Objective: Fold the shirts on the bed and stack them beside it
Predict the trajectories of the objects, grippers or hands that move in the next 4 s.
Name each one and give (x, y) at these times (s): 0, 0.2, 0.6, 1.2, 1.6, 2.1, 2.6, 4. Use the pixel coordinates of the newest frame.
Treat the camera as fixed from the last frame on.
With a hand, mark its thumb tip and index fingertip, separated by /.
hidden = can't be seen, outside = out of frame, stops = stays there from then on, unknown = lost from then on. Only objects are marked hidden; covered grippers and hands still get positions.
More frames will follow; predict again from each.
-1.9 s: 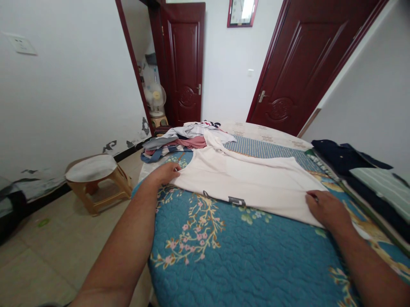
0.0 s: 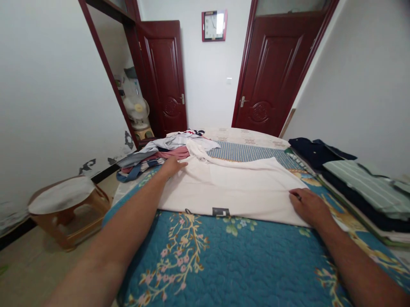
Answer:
cream white T-shirt: (234, 188) (230, 188) (228, 187) (229, 186) (226, 188) (222, 188) (222, 189) (226, 184)
right hand: (292, 195)/(290, 194) (291, 195)/(289, 194) (292, 195)/(289, 194) (271, 187)/(268, 184) (213, 166)/(214, 166) (209, 164)/(209, 164) (214, 174)/(211, 173) (221, 186)/(223, 178)

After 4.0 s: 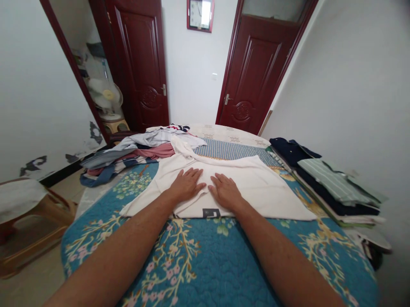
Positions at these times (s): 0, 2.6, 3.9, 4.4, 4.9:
cream white T-shirt: (215, 183) (212, 183) (220, 189) stops
left hand: (204, 184)/(203, 172) (177, 124)/(175, 122) (160, 192)/(162, 189) (171, 166)/(163, 167) (162, 156)/(160, 158)
right hand: (210, 186)/(211, 178) (268, 154)/(268, 153) (285, 184)/(285, 182) (284, 185)/(283, 185) (289, 187)/(286, 184)

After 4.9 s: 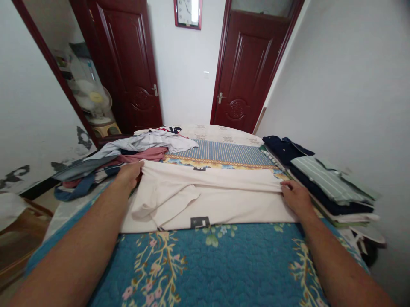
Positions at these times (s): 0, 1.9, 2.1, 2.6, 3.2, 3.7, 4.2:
left hand: (149, 162)/(146, 164) (151, 170)/(152, 162) (142, 169)/(145, 165) (159, 198)/(158, 193) (175, 164)/(182, 162) (152, 181)/(151, 175) (147, 181)/(151, 176)
right hand: (283, 187)/(280, 185) (251, 177)/(251, 172) (253, 179)/(253, 173) (256, 180)/(256, 176) (256, 180)/(256, 176) (246, 180)/(242, 175) (190, 188)/(185, 187)

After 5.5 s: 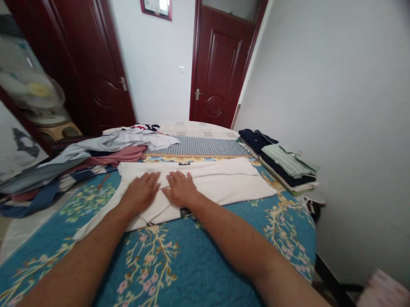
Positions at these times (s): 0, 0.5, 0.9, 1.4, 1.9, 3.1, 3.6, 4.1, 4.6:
left hand: (158, 183)/(160, 172) (161, 187)/(163, 175) (160, 186)/(162, 175) (169, 176)/(167, 168) (172, 180)/(172, 169) unknown
right hand: (162, 190)/(165, 177) (194, 179)/(199, 168) (245, 171)/(248, 166) (248, 171)/(247, 163) (215, 173)/(212, 168) (206, 158)/(205, 159) (220, 166)/(220, 160) (238, 174)/(236, 173) (244, 175)/(244, 175)

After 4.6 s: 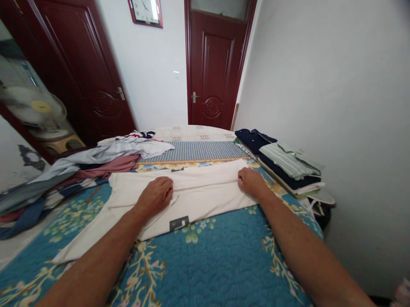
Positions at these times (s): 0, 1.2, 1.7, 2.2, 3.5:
cream white T-shirt: (183, 194) (182, 191) (182, 193) (182, 195) (171, 199)
left hand: (171, 189)/(174, 189) (174, 198)/(173, 184) (139, 186)/(141, 179) (142, 194)/(145, 189) (142, 194)/(146, 189)
right hand: (241, 179)/(241, 179) (256, 171)/(259, 176) (252, 172)/(251, 175) (250, 169)/(248, 168) (191, 199)/(196, 194)

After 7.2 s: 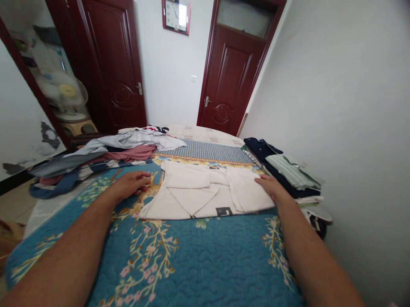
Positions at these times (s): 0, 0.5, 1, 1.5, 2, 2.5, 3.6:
cream white T-shirt: (210, 189) (199, 189) (191, 190) stops
left hand: (155, 181)/(153, 177) (154, 181)/(153, 177) (154, 181)/(153, 178) (155, 181)/(154, 178) (194, 196)/(200, 183) (202, 215)/(205, 213) (209, 205)/(203, 184)
right hand: (255, 180)/(256, 177) (232, 168)/(230, 160) (200, 192)/(203, 185) (194, 201)/(195, 194) (220, 186)/(220, 176) (218, 185)/(219, 175) (213, 174)/(217, 169)

